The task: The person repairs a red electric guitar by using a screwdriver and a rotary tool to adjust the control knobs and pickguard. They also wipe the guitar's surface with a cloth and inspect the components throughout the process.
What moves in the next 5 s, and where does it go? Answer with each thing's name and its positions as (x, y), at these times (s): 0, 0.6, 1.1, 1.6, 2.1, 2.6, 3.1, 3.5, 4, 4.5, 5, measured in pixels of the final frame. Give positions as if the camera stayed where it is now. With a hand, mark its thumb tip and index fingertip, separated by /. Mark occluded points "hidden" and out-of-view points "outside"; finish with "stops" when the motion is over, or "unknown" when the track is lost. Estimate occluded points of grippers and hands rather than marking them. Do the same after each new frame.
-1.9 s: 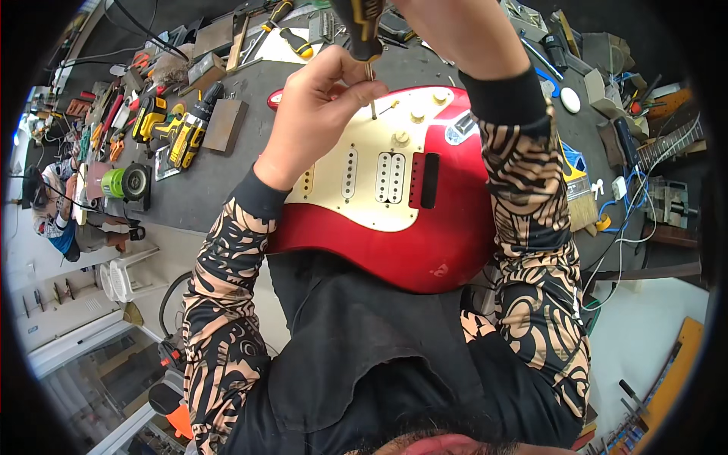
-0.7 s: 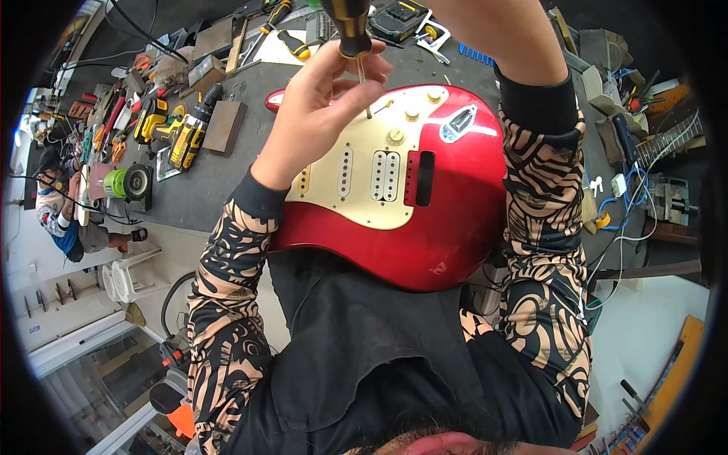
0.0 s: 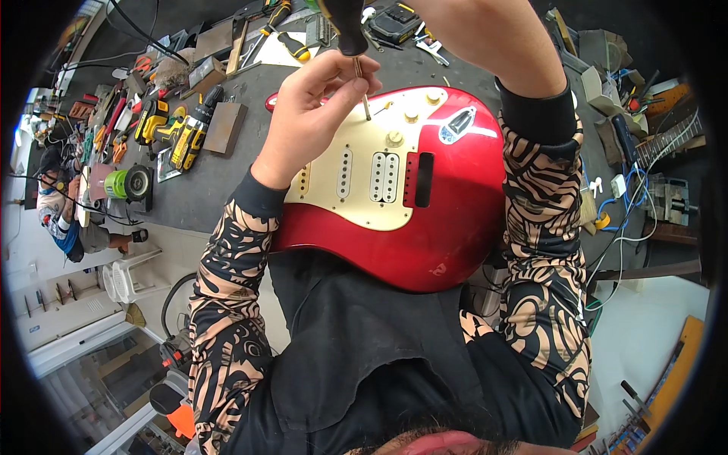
long black and yellow screwdriver: (351, 36) (355, 39) (348, 37) (312, 8) (328, 16) (343, 38) (353, 41) (353, 47) (356, 40) (359, 37) (338, 48)
left hand: (369, 88)/(367, 75) (380, 86)/(363, 78) (368, 88)/(372, 77) (335, 58)/(354, 36) (350, 72)/(354, 60) (357, 79)/(363, 68) (364, 84)/(364, 76) (367, 92)/(365, 75) (365, 95)/(368, 83) (373, 96)/(362, 63) (357, 95)/(364, 87)
right hand: outside (404, 39)/(399, 29) (393, 104)/(393, 96) (509, 96)/(510, 84) (381, 44)/(361, 13) (355, 56)/(335, 43) (371, 47)/(323, 15) (372, 45)/(327, 17) (340, 58)/(309, 25) (318, 56)/(331, 32) (353, 57)/(330, 38)

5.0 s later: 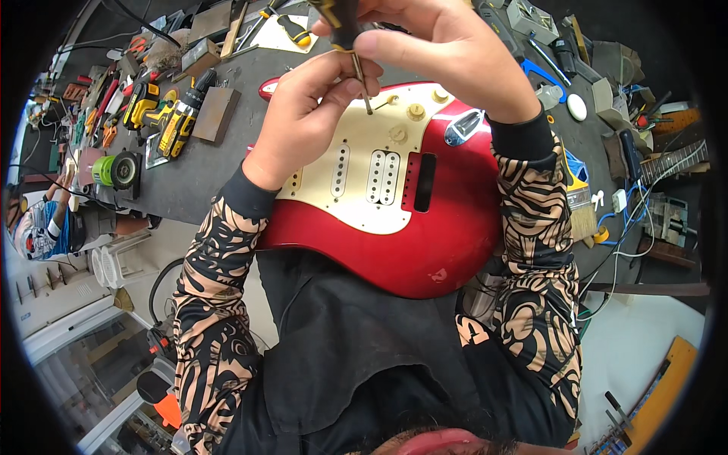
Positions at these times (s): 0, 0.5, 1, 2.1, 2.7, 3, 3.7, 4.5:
long black and yellow screwdriver: (345, 34) (345, 36) (350, 35) (332, 34) (325, 37) (345, 49) (323, 46) (323, 44)
left hand: (361, 87)/(369, 79) (377, 93)/(376, 74) (373, 85)/(356, 73) (365, 79)/(362, 55) (368, 82)/(363, 53) (360, 91)/(376, 40) (370, 94)/(359, 65) (364, 90)/(367, 56)
right hand: (363, 45)/(337, 22) (347, 48)/(323, 19) (401, 100)/(388, 84) (395, 99)/(398, 96) (396, 96)/(399, 94) (394, 95)/(398, 94) (401, 97)/(394, 88) (391, 106)/(388, 97)

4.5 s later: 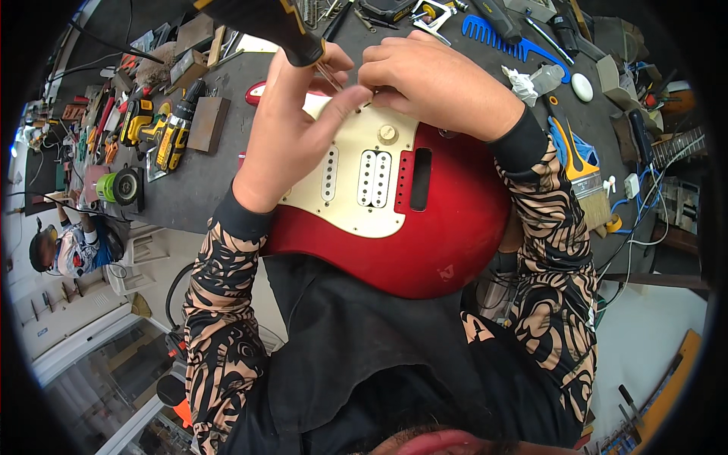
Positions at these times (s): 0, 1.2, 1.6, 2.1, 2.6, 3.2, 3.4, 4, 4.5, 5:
long black and yellow screwdriver: (298, 43) outside (369, 16) (361, 62) stops
yellow and black paintbrush: (581, 171) (581, 171) (570, 174) (568, 173) (593, 179) (362, 7) (335, 23) (296, 23) (313, 94) (396, 14)
left hand: (348, 86)/(346, 50) (300, 37)/outside (319, 29)/(324, 15) (344, 98)/(375, 91) (341, 59)/(361, 46) (375, 39)/(359, 14) (327, 45)/(325, 13) (291, 45)/(287, 19) (298, 108)/(314, 83) (383, 67)/(391, 33)
right hand: (382, 99)/(378, 91) (412, 67)/(399, 41) (576, 154)/(587, 146) (557, 150)/(575, 143) (590, 152)/(599, 160) (477, 76)/(476, 63) (447, 114)/(442, 97) (441, 110)/(441, 105) (445, 110)/(445, 107) (459, 112)/outside

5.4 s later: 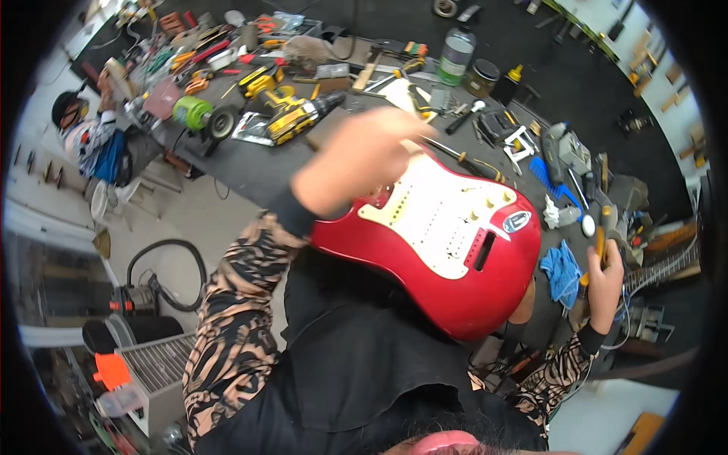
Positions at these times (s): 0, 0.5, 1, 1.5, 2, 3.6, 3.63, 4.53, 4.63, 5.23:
yellow and black paintbrush: (599, 250) (576, 270) (579, 275) stops
small metal hammer with black handle: (464, 117) (464, 117) (471, 94) (471, 176) (471, 180) (466, 180) (465, 181) (461, 186) (442, 148) (433, 83)
blue cloth: (561, 272) (561, 272) (561, 272) (561, 272) (561, 272) (561, 272) (561, 272) (561, 272) (561, 272) (584, 255)
left hand: (416, 149)/(427, 134) (408, 120)/(408, 111) (457, 110)/(466, 95) (450, 172)/(470, 170) (450, 176)/(470, 174) (450, 171)/(463, 172) (450, 169)/(462, 169) (448, 165)/(461, 165) (437, 142)/(449, 140) (407, 104)/(422, 93)
right hand: (593, 251)/(597, 255) (567, 269)/(582, 269) (544, 233)/(546, 219) (497, 236)/(492, 215) (497, 239)/(492, 215) (497, 240)/(488, 213) (498, 241)/(489, 213) (504, 240)/(498, 215) (527, 246)/(524, 225) (592, 254)/(593, 248)

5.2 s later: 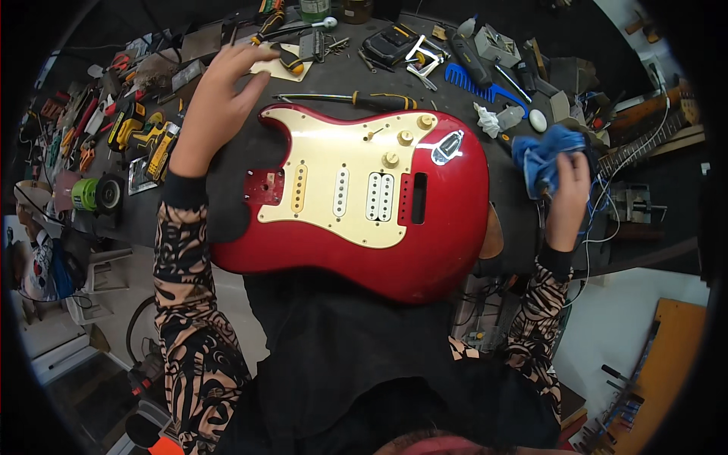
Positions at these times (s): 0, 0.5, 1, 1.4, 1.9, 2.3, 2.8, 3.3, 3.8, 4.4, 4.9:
blue cloth: (544, 157) (389, 145) (383, 138) (419, 128) (400, 143) (542, 211) (516, 184) stops
gray and yellow cordless rotary tool: (469, 58) (469, 58) (469, 58) (469, 58) (469, 58) (469, 58) (469, 58) (469, 58) (469, 58) (472, 50) (511, 30)
left hand: (261, 73)/(273, 52) (239, 148)/(245, 139) (188, 149)/(191, 142) (296, 209)/(312, 189) (306, 217)/(316, 197) (308, 214)/(318, 195) (299, 197)/(314, 180) (370, 267)/(406, 264) (215, 237)/(215, 226) (197, 222)/(198, 214) (415, 59)/(410, 3)
right hand: (553, 155)/(552, 148) (395, 128)/(392, 123) (391, 123)/(388, 119) (415, 98)/(409, 91) (419, 123)/(409, 117) (572, 170)/(565, 153) (556, 261)/(558, 250) (576, 426)/(581, 426) (604, 269)/(587, 274) (474, 69)/(488, 61) (511, 4)/outside

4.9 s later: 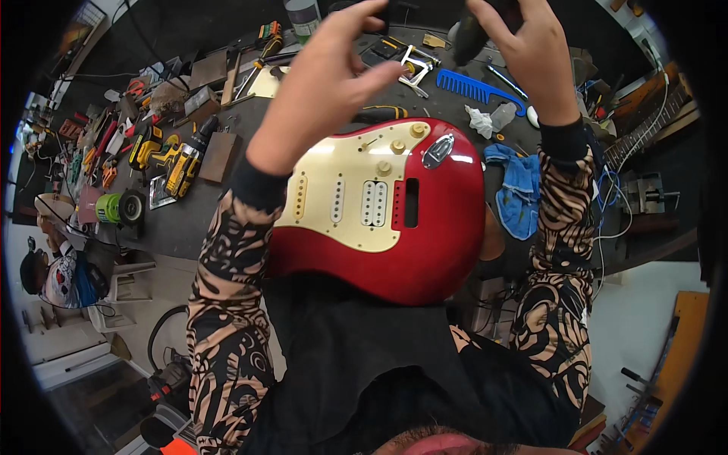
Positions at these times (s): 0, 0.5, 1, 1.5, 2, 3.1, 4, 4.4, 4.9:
gray and yellow cordless rotary tool: (478, 25) (366, 15) (353, 22) (378, 50) (374, 56) (340, 44) (314, 82) stops
left hand: (390, 68)/(379, 17) (412, 70)/(396, 43) (390, 88)/(374, 50) (398, 102)/(382, 42) (388, 84)/(381, 50) (387, 109)/(374, 110) (381, 123)/(370, 118) (381, 120)/(370, 116) (374, 119)/(362, 114)
right hand: outside (386, 17)/outside (360, 31)/outside (386, 22)/(351, 5) (383, 12)/(351, 4) (409, 71)/(376, 19) (411, 197)/(392, 168) stops

